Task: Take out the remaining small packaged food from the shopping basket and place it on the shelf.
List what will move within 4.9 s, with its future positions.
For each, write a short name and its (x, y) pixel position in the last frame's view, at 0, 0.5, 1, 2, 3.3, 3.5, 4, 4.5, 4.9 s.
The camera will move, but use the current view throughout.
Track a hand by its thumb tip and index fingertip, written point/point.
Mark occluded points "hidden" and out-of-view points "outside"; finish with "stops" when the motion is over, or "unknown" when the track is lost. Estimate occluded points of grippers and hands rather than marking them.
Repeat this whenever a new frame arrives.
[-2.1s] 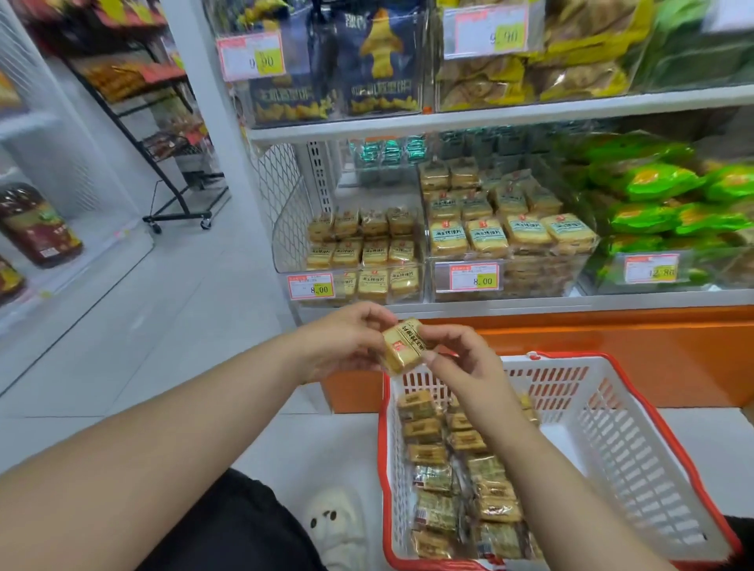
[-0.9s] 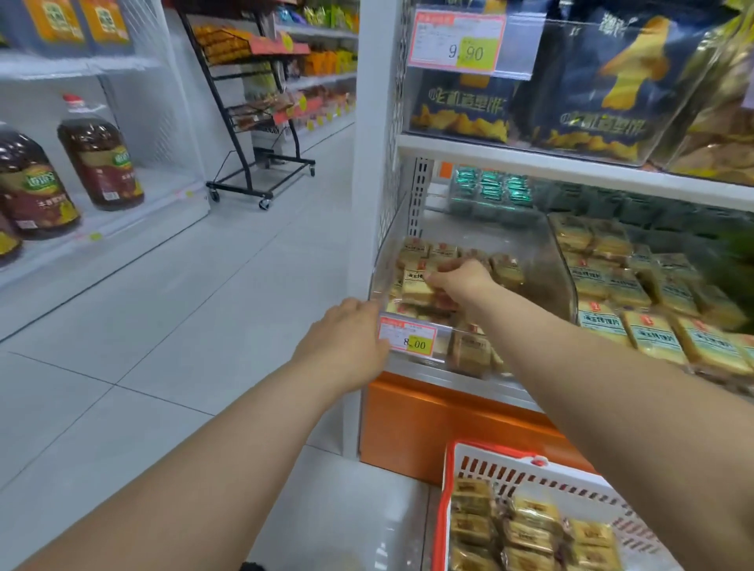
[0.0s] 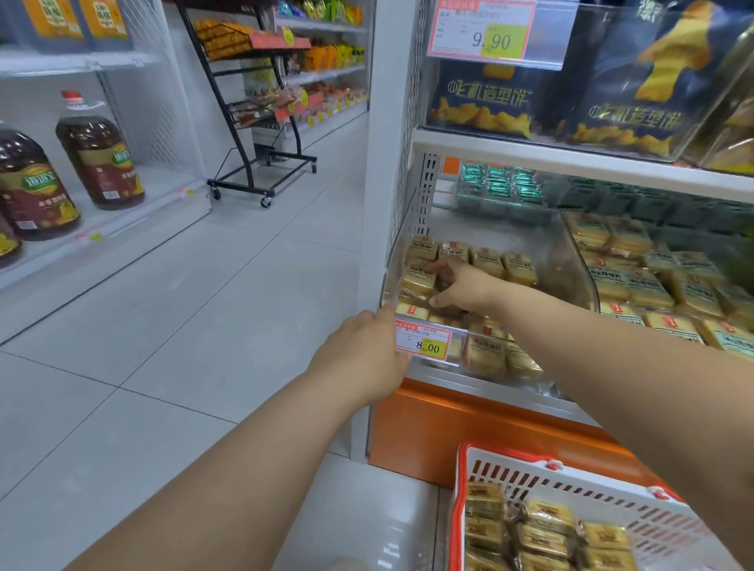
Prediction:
small yellow cracker packet: hidden hidden hidden outside (540, 373) (500, 286) (459, 285) stops
left hand: (410, 345)/(399, 307) (414, 360)/(413, 318) outside/(513, 570) outside (490, 338)/(493, 334) (452, 349)/(445, 301) (441, 372)/(432, 301) (441, 377)/(430, 304) (448, 400)/(440, 335)
right hand: (430, 304)/(430, 269) (498, 347)/(503, 309) outside outside (527, 407)/(552, 337) (487, 310)/(512, 260) (454, 298)/(463, 271) (448, 302)/(456, 264) (530, 324)/(521, 290)

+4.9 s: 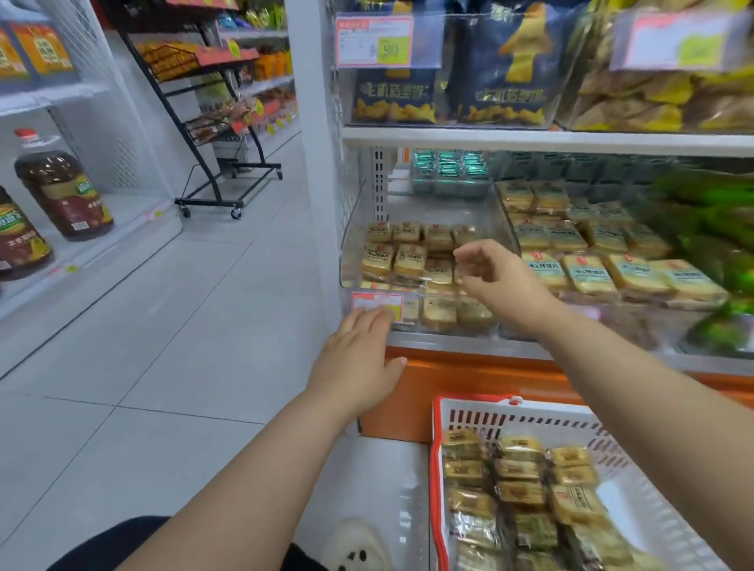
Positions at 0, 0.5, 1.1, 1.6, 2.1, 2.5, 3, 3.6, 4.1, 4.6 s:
small yellow cracker packet: hidden hidden outside (539, 504) (529, 467) (458, 318) (454, 256) (443, 262) (448, 266) (448, 266)
left hand: (404, 350)/(392, 299) (492, 542)/(483, 501) (496, 561)/(487, 515) (500, 553)/(492, 514) (540, 508)/(507, 404) (471, 357)/(452, 287) (458, 277)/(451, 232) (439, 281)/(444, 245) (514, 436)/(517, 423) (494, 547)/(492, 536)
right hand: (463, 277)/(453, 251) (557, 564)/(555, 567) outside (558, 527)/(546, 510) (537, 496)/(534, 488) (517, 322)/(511, 314) (505, 305)/(505, 280) (501, 307)/(503, 273) (570, 450)/(565, 445) outside

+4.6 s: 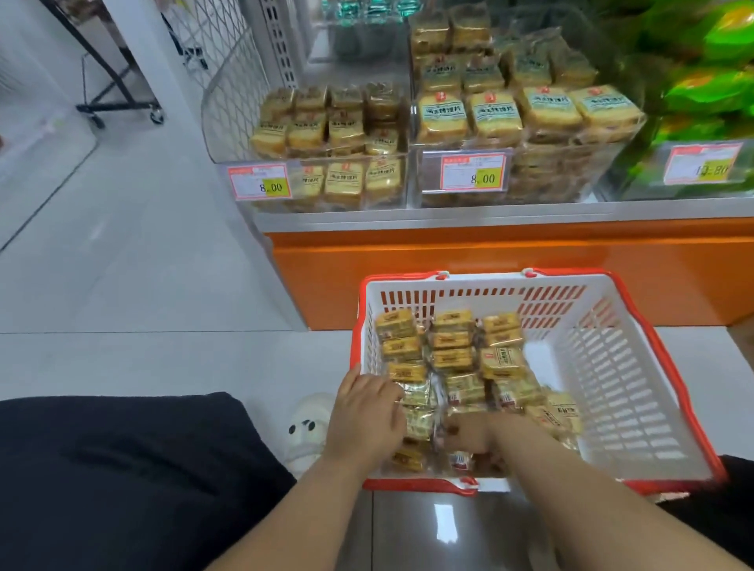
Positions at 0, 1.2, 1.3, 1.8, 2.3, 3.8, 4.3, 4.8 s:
small yellow cracker packet: (467, 414) (444, 338) (428, 315) (384, 192) (384, 98) (385, 126) stops
small yellow cracker packet: (502, 360) (502, 360) (502, 360) (502, 360) hidden hidden (432, 352) (439, 320)
left hand: (404, 400)/(406, 392) (427, 329)/(420, 309) (420, 325)/(410, 297) (387, 225)/(397, 140) (390, 110)/(374, 62) (427, 385)/(436, 380) (415, 373)/(414, 350) (435, 335)/(433, 305)
right hand: (439, 441)/(441, 431) (446, 310)/(451, 290) (445, 305)/(450, 292) (415, 175)/(414, 177) (423, 166)/(425, 135) (460, 350)/(462, 342) (434, 351)/(443, 353) (465, 327)/(448, 300)

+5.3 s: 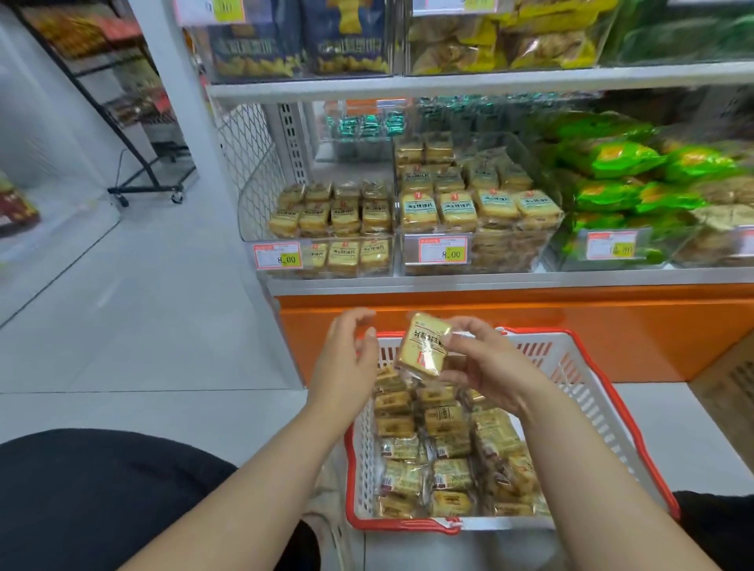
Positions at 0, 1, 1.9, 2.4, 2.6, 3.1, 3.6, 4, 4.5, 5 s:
small yellow cracker packet: (425, 345) (369, 232) (376, 236) stops
small yellow cracker packet: (444, 418) (444, 418) (444, 418) (444, 418) (444, 418) (438, 419) (417, 386) (411, 386) (397, 321) (328, 199)
left hand: (374, 325)/(378, 309) (370, 217)/(368, 215) (379, 221)/(373, 209) (396, 396)/(405, 389) (388, 412)/(398, 406) (397, 410)/(403, 403) (408, 390)/(397, 372) (404, 388)/(403, 367) (408, 345)/(388, 280) (334, 217)/(326, 170)
right hand: (435, 342)/(438, 328) (403, 242)/(402, 228) (412, 268)/(404, 252) (454, 390)/(449, 390) (440, 400)/(440, 402) (447, 426)/(444, 410) (420, 392)/(420, 386) (430, 375)/(431, 355) (397, 337)/(410, 329) (361, 244)/(354, 214)

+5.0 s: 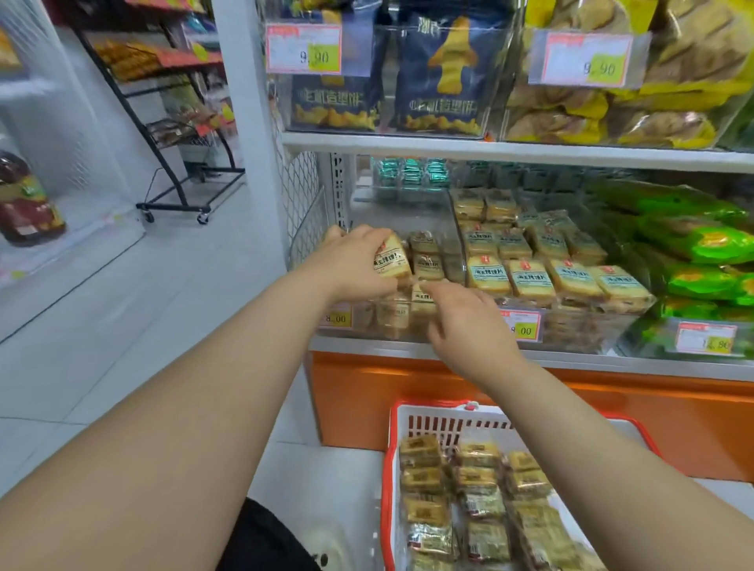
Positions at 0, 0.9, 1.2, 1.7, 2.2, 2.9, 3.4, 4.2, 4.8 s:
small yellow cracker packet: (391, 259) (397, 291) (403, 292) (397, 299) stops
small yellow cracker packet: (421, 450) (421, 450) (421, 450) (421, 450) (418, 449) (415, 448) (434, 437) (414, 362) (366, 261)
left hand: (399, 281)/(391, 226) (387, 305)/(400, 292) (390, 293)/(406, 293) (392, 287)/(405, 289) (472, 444)/(479, 434) (407, 454)/(416, 452) (404, 420)/(414, 435) (433, 402)/(417, 315) (371, 277)/(371, 230)
right hand: (426, 313)/(419, 278) (428, 317)/(422, 302) (424, 320)/(418, 297) (461, 363)/(448, 339) (510, 470)/(502, 463) (428, 458)/(423, 430) (446, 465)/(439, 431) (421, 374)/(431, 383) (390, 285)/(391, 293)

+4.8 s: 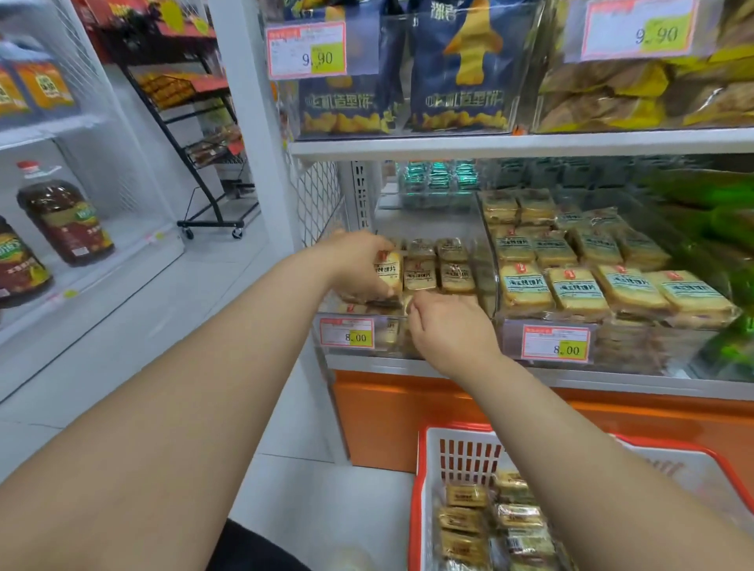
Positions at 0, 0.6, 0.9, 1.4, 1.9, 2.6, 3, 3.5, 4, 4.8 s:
small yellow cracker packet: (386, 274) (386, 305) (392, 307) (388, 310) (384, 313) (384, 313) (384, 313) (384, 313) (384, 313) hidden
small yellow cracker packet: (518, 511) (518, 511) (518, 511) (518, 511) (518, 511) (516, 516) (493, 505) (493, 493) (458, 490) (371, 308)
left hand: (392, 291)/(392, 240) (376, 315)/(385, 301) (388, 316)/(402, 290) (394, 297)/(390, 292) (476, 545)/(495, 526) (463, 508)/(481, 490) (456, 494)/(462, 477) (473, 494)/(465, 464) (456, 461)/(442, 407) (328, 306)/(337, 291)
right hand: (412, 301)/(415, 309) (419, 307)/(418, 313) (414, 307)/(420, 318) (470, 373)/(461, 367) (537, 516)/(536, 525) (529, 528)/(532, 503) (504, 513)/(504, 520) (519, 471)/(514, 453) (456, 503)/(450, 415) (371, 340)/(366, 279)

